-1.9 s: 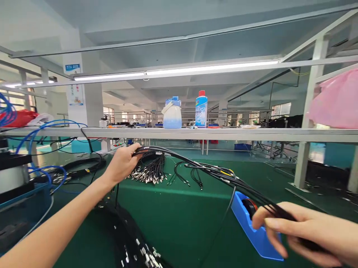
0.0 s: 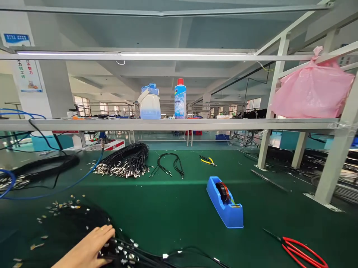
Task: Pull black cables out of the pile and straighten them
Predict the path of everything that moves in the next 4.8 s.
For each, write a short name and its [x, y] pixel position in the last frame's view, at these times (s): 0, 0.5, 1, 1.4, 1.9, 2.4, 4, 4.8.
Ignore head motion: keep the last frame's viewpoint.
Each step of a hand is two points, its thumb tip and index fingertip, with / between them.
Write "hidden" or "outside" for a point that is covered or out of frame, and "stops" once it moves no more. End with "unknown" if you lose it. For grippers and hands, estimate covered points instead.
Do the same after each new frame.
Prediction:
thin bunch of black cables: [193, 249] [212, 232] [203, 201] [214, 196] [222, 186] [218, 226] outside [10, 173]
left hand: [103, 261]/[113, 235] [181, 243]/[183, 238] [185, 198]/[178, 210] [177, 231]/[177, 226] [166, 186]/[159, 199] [160, 196]/[156, 207] outside outside

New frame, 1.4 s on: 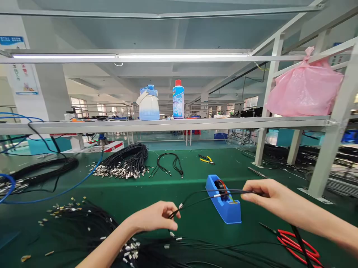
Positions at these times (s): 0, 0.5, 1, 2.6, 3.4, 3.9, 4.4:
thin bunch of black cables: [213, 194] [219, 184] [216, 221] outside [14, 177] [77, 197] [82, 211]
left hand: [177, 228]/[177, 224] [165, 185]/[159, 198] [160, 195]/[156, 205] outside/[1, 241] outside [68, 180]/[58, 189] [84, 201]/[83, 211]
right hand: [239, 193]/[248, 203] [307, 198]/[318, 213] [306, 220]/[334, 239] [160, 238]/[151, 222] unknown

